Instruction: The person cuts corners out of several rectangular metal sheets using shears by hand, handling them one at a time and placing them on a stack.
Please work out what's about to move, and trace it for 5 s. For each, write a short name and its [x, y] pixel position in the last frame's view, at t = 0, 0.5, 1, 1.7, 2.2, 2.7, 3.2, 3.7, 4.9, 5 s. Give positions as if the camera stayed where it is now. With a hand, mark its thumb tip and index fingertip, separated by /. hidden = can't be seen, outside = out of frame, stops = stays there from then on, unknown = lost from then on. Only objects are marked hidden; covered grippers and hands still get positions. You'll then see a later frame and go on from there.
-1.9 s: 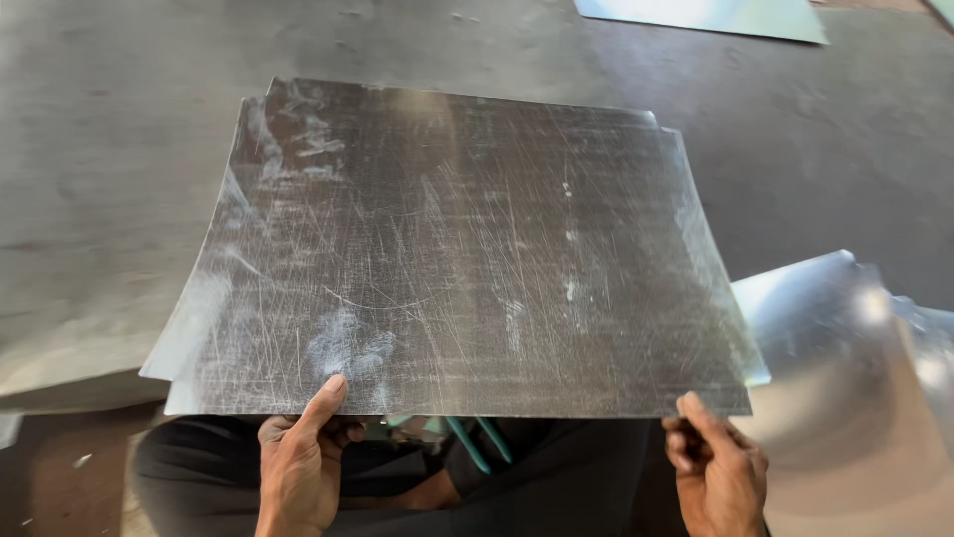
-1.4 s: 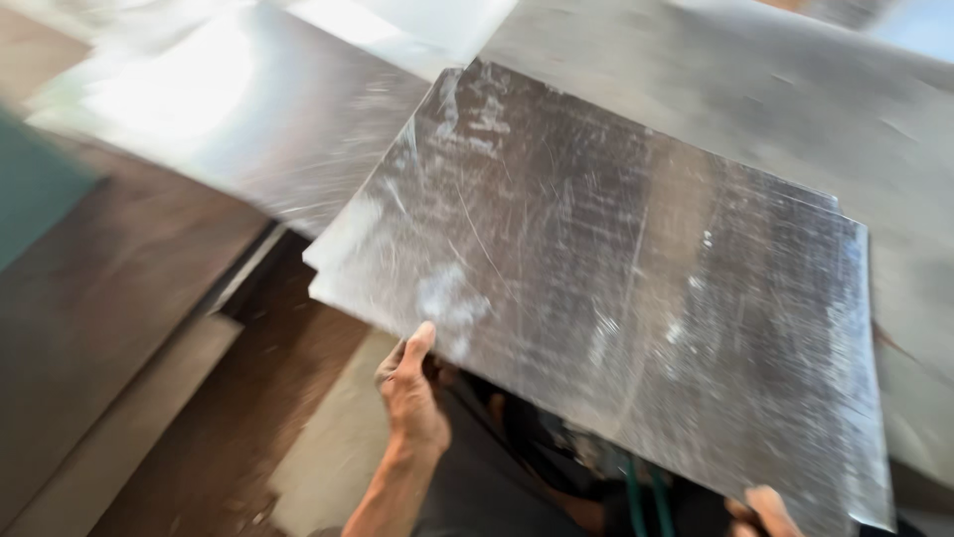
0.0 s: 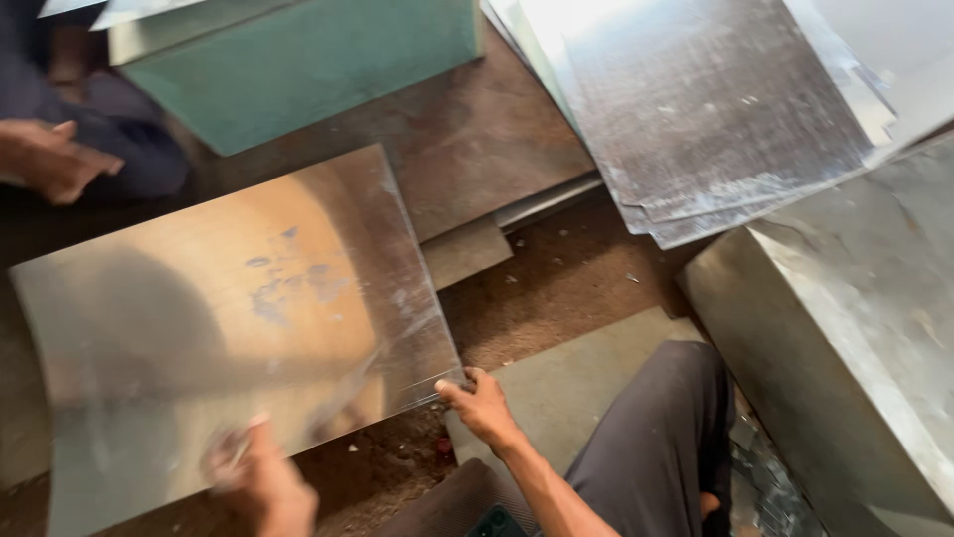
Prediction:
metal sheet with white blotch and streaks: [231, 328] [356, 352] [891, 481] outside outside outside outside outside outside outside
left hand: [267, 416]/[238, 426] [280, 468]/[282, 461] [674, 519]/[663, 502] outside [893, 536]/[887, 536] outside outside outside outside outside
right hand: [443, 383]/[470, 364] [597, 400]/[589, 397] outside outside outside outside outside outside outside outside

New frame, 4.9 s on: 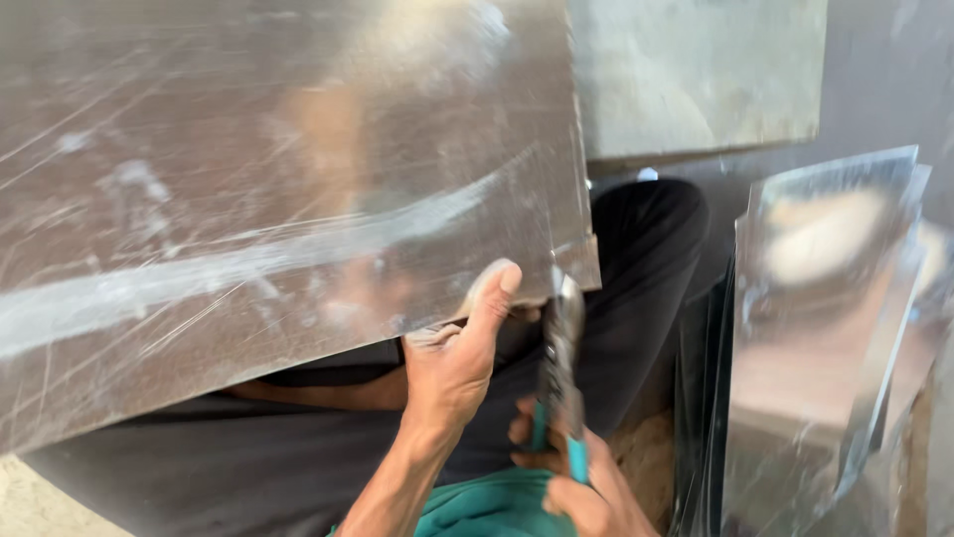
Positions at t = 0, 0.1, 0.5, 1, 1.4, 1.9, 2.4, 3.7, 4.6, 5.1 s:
metal sheet with white blotch and streaks: [276, 172] [301, 176] [326, 183] [272, 180] [176, 195] [412, 79] [407, 106] [332, 120] [398, 139] [324, 112]
teal-handled metal shears: [559, 380] [564, 374] [580, 362] [623, 339] [567, 366] [476, 404] [342, 406] [598, 395] [613, 388] [612, 383]
left hand: [510, 282]/[505, 267] [519, 281]/[515, 266] [534, 286]/[531, 267] [514, 272]/[514, 253] [471, 317]/[468, 300] [205, 339]/[248, 331] [284, 342]/[297, 322] [495, 289]/[504, 305] [583, 310]/[581, 295] [588, 274]/[556, 273]
right hand: [564, 476]/[532, 419] [560, 483]/[534, 423] [568, 469]/[544, 404] [655, 404]/[666, 396] [587, 427]/[586, 402] [530, 461]/[519, 436] [449, 508]/[413, 427] [580, 487]/[552, 441] [565, 478]/[545, 447] [603, 444]/[606, 421]

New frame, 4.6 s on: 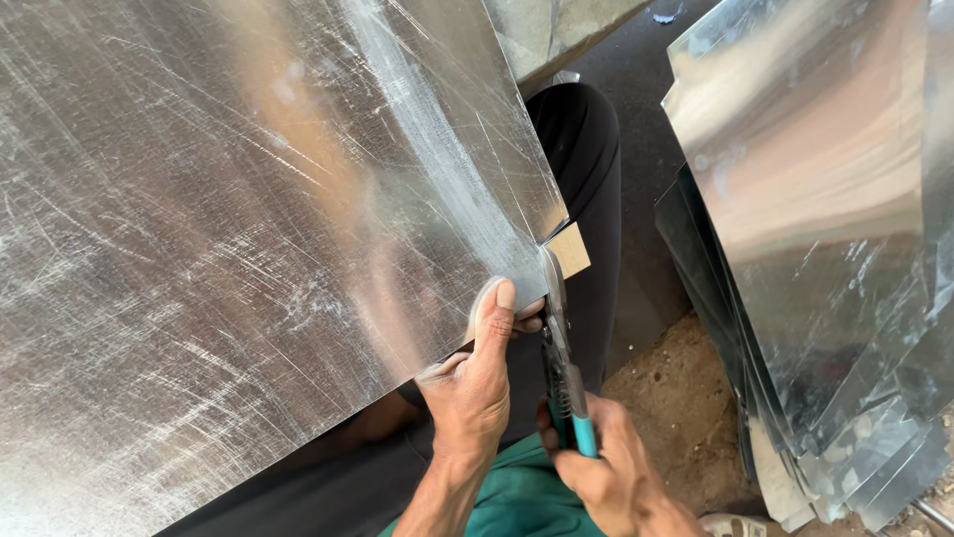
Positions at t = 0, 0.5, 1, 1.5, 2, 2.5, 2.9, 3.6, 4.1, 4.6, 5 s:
metal sheet with white blotch and streaks: [246, 216] [187, 215] [65, 246] [199, 124] [201, 191] [206, 223] [194, 220] [161, 183] [173, 228] [195, 245] [195, 250]
teal-handled metal shears: [562, 361] [582, 346] [543, 324] [590, 317] [494, 368] [432, 384] [445, 380] [453, 397] [521, 364] [498, 355] [512, 346]
left hand: [505, 296]/[505, 280] [497, 260]/[484, 263] [241, 396]/[222, 371] [206, 370]/[236, 367] [239, 421]/[257, 396] [243, 408]/[260, 389] [241, 418]/[256, 398] [149, 389]/[216, 387] [433, 281]/[432, 267] [437, 287]/[352, 247] [437, 289]/[354, 251]
right hand: [563, 454]/[545, 427] [614, 403]/[611, 379] [570, 385]/[564, 368] [614, 375]/[573, 373] [525, 423]/[503, 406] [490, 473]/[442, 413] [493, 454]/[458, 423] [524, 452]/[506, 444] [529, 460]/[493, 393] [501, 479]/[494, 465] [513, 444]/[499, 418]

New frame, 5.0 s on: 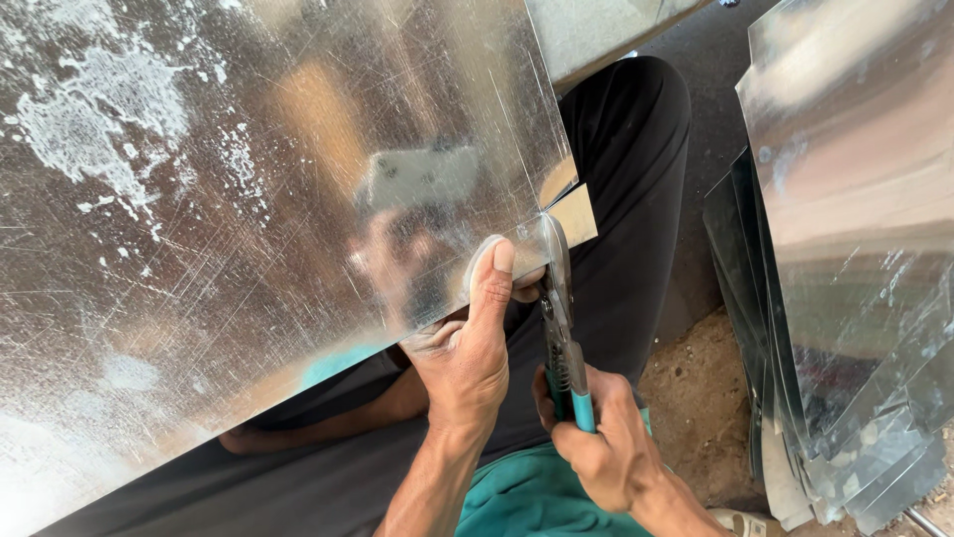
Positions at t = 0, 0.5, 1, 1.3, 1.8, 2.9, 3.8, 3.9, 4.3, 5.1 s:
metal sheet with white blotch and streaks: [253, 201] [181, 180] [162, 189] [153, 183] [343, 114] [327, 157] [175, 202] [221, 199] [256, 205] [282, 219]
teal-handled metal shears: [562, 328] [578, 303] [559, 307] [579, 312] [470, 371] [462, 351] [584, 344] [598, 347] [560, 333] [558, 329]
left hand: [504, 260]/[415, 216] [464, 247]/[422, 220] [362, 308]/[354, 289] outside [288, 351]/[298, 332] [298, 348]/[308, 330] [398, 300]/[431, 318] [472, 275]/[479, 261] [512, 259]/[447, 225] [518, 269]/[430, 213]
right hand: [563, 429]/[545, 403] [634, 361]/[634, 337] [597, 375]/[590, 355] [588, 389]/[592, 388] [522, 465]/[477, 407] [488, 442]/[478, 430] [602, 448]/[564, 405] [600, 440]/[572, 378] [566, 446]/[529, 364] [556, 432]/[536, 408]

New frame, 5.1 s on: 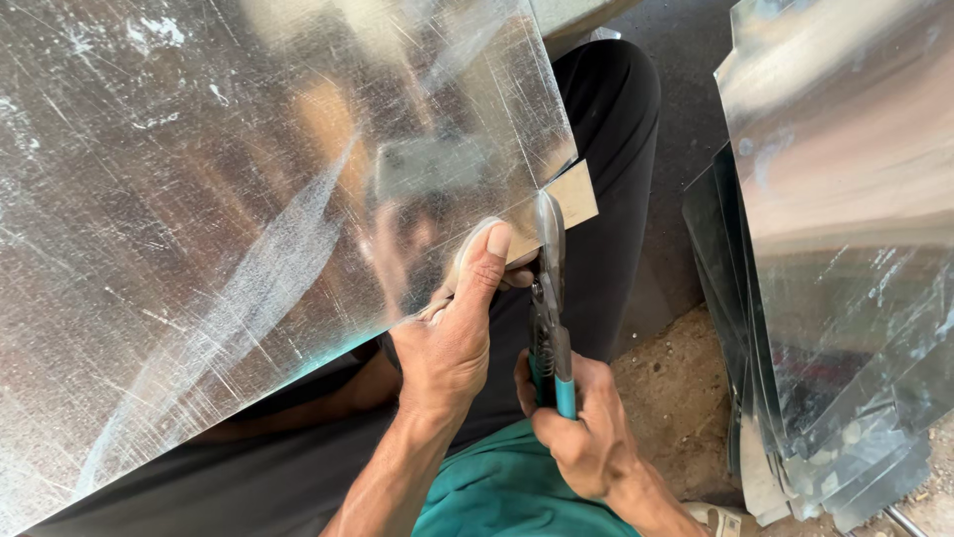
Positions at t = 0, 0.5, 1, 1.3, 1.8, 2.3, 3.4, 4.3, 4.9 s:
metal sheet with white blotch and streaks: [253, 194] [204, 171] [18, 219] outside outside outside [814, 202] [836, 216] [829, 191]
teal-handled metal shears: [550, 310] [587, 303] [520, 323] [478, 313] [430, 299] stops
left hand: [499, 246]/[412, 189] [467, 260]/[453, 238] [490, 245]/[493, 237] [345, 338]/[325, 295] outside [252, 261]/[267, 277] [629, 204]/[611, 218] [745, 218]/[732, 226] [426, 328]/[403, 303]
right hand: [543, 414]/[525, 390] [626, 360]/[630, 335] [512, 349]/[529, 311] [472, 352]/[494, 283] [451, 269]/[445, 278] [730, 269]/[712, 266] [706, 371]/[696, 366] [769, 388]/[759, 385] [533, 260]/[512, 254]

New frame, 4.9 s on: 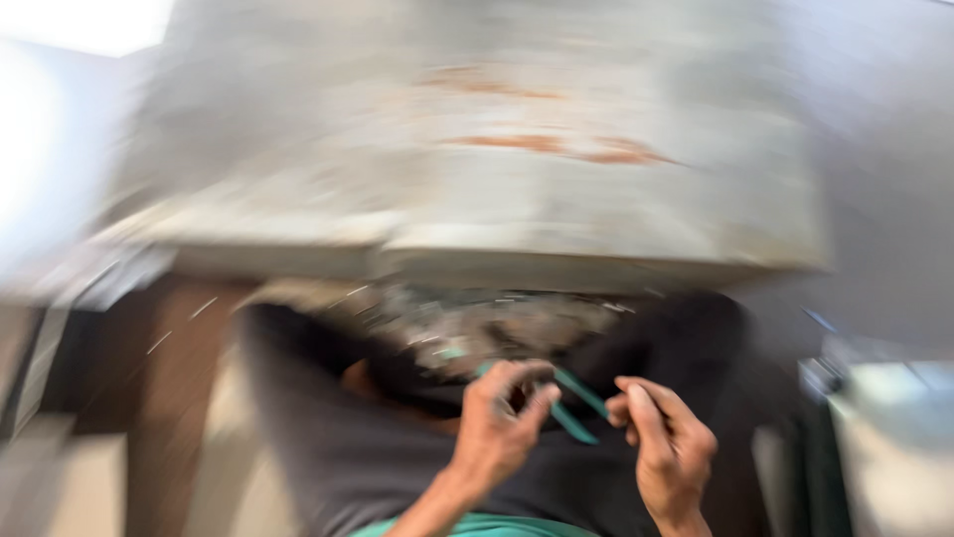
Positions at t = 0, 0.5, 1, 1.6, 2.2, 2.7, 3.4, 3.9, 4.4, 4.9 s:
rectangular metal sheet with fingerprint smudges: hidden outside outside [227, 244] [491, 118] [473, 117] [526, 144] stops
teal-handled metal shears: [563, 400] [563, 400] [563, 400] [563, 400] [546, 351] [520, 375] [520, 405] [543, 406] [533, 390] [534, 391]
left hand: [556, 390]/[549, 366] outside unknown
right hand: [647, 392]/[630, 382] [147, 532]/[179, 495] outside [667, 212]/[662, 223] [567, 393]/[596, 358] [550, 413]/[579, 386] [552, 466]/[558, 440] [586, 465]/[568, 480] [590, 426]/[587, 475] [595, 419]/[591, 470]

